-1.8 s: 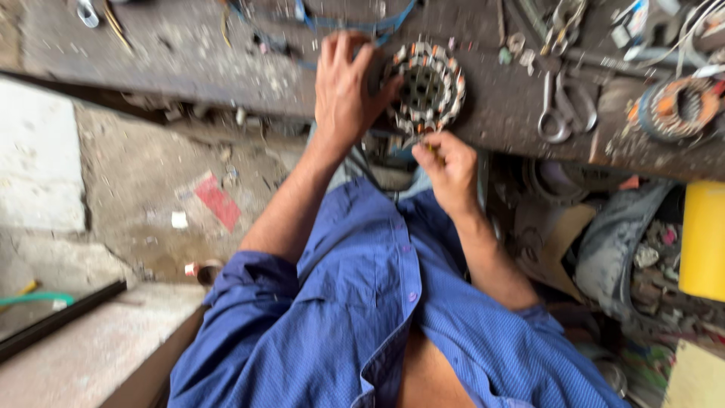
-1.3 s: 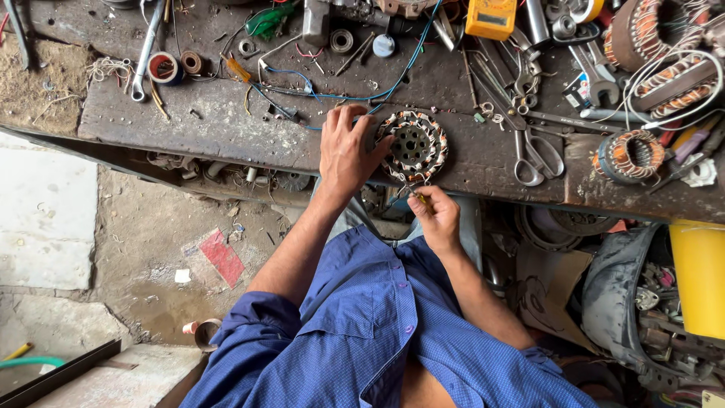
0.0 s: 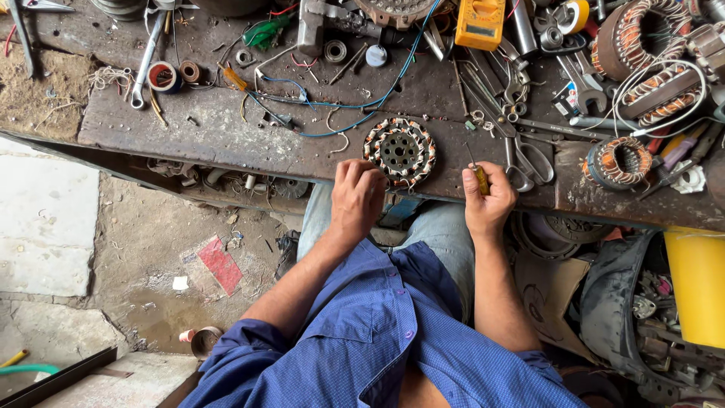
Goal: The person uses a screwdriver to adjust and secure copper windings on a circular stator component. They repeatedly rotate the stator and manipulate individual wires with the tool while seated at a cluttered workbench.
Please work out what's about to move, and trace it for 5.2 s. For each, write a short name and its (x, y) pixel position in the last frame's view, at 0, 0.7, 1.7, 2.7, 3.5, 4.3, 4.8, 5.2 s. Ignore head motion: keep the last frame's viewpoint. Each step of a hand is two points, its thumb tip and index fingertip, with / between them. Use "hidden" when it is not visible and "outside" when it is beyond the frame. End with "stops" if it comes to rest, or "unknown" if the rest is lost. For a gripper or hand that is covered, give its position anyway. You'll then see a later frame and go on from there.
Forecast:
yellow-handled screwdriver: (479, 176) (479, 176) (479, 179) (478, 183) (472, 169) (420, 211) (417, 205) (417, 200)
flat round stator with copper windings: (399, 152) (399, 152) (399, 152) (399, 152) (399, 152) (414, 157) stops
left hand: (384, 180)/(382, 172) (383, 185)/(384, 175) (386, 182)/(380, 169) (394, 199)/(384, 167) (400, 191)/(388, 154) (387, 159)/(379, 149) (391, 164)/(382, 155) (388, 171)/(383, 163)
right hand: (466, 170)/(473, 169) (464, 170)/(472, 169) (465, 172)/(472, 170) (462, 173)/(472, 170) (457, 160)/(466, 157) (412, 209)/(415, 195) (407, 200)/(412, 192) (408, 195)/(411, 192)

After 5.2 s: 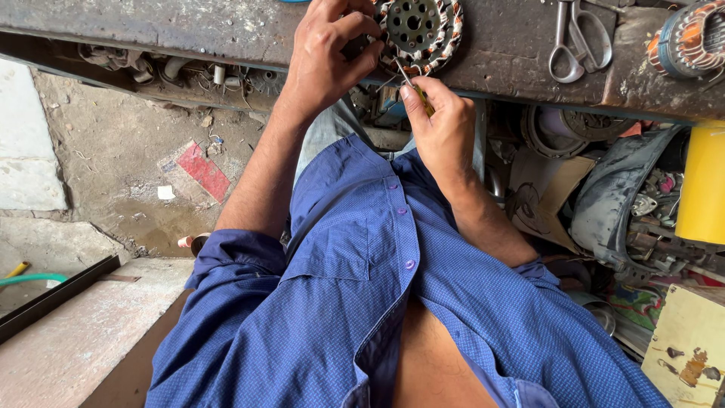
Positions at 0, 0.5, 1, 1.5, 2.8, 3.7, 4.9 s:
yellow-handled screwdriver: (417, 92) (410, 98) (408, 101) (391, 125) (395, 131) (427, 119) (427, 86)
flat round stator with copper windings: (416, 26) (418, 24) (412, 15) (401, 9) (403, 7) (407, 10) (412, 16)
left hand: (377, 48)/(370, 34) (381, 48)/(375, 34) (381, 63)/(378, 44) (381, 53)/(379, 44) (377, 49)/(378, 37) (373, 60)/(371, 48) (383, 57)/(374, 44)
right hand: (404, 85)/(409, 80) (397, 90)/(406, 79) (398, 105)/(404, 91) (390, 132)/(394, 120) (388, 131)/(392, 116) (418, 116)/(424, 100) (417, 86)/(424, 66)

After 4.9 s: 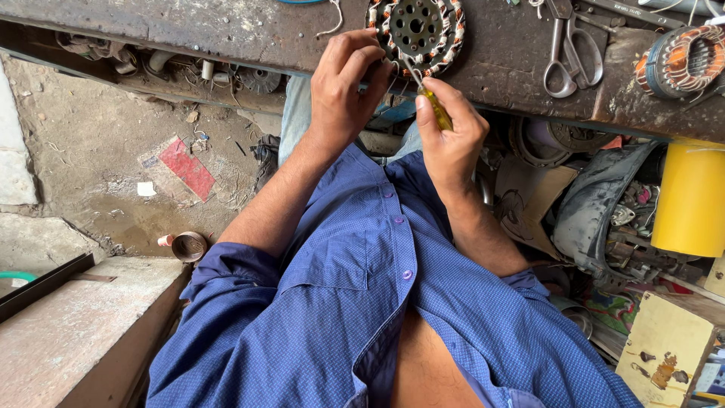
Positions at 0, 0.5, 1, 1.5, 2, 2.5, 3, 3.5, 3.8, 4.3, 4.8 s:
yellow-handled screwdriver: (431, 100) (426, 104) (430, 101) (439, 90) stops
left hand: (387, 68)/(379, 54) (392, 74)/(380, 52) (394, 76)/(383, 56) (396, 77)/(384, 56) (396, 77)/(385, 57) (395, 77)/(385, 59) (394, 79)/(385, 60) (395, 81)/(384, 53) stops

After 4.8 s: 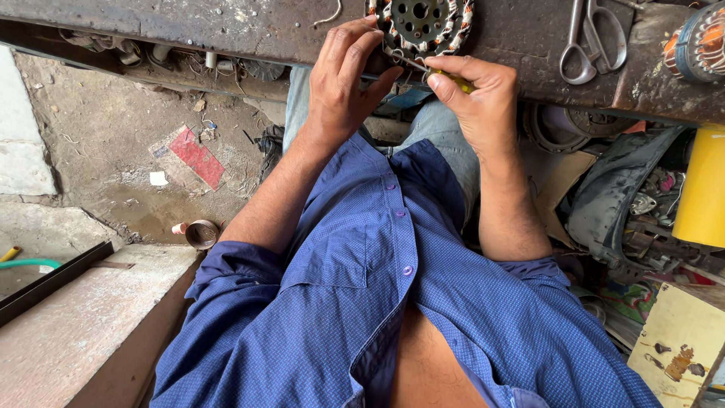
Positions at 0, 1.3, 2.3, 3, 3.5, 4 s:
yellow-handled screwdriver: (442, 76) (461, 78) (490, 47) (489, 43) (487, 49) (485, 56)
flat round stator with copper windings: (419, 12) (425, 11) (433, 19) (424, 20) stops
left hand: (398, 71)/(378, 29) (396, 67)/(385, 43) (391, 65)/(392, 50) (396, 57)/(395, 46) (383, 50)/(384, 46) (378, 66)/(377, 57)
right hand: (431, 79)/(432, 58) (448, 70)/(450, 52) (480, 44)/(487, 28) (480, 46)/(488, 30) (477, 50)/(487, 34) (475, 54)/(485, 37)

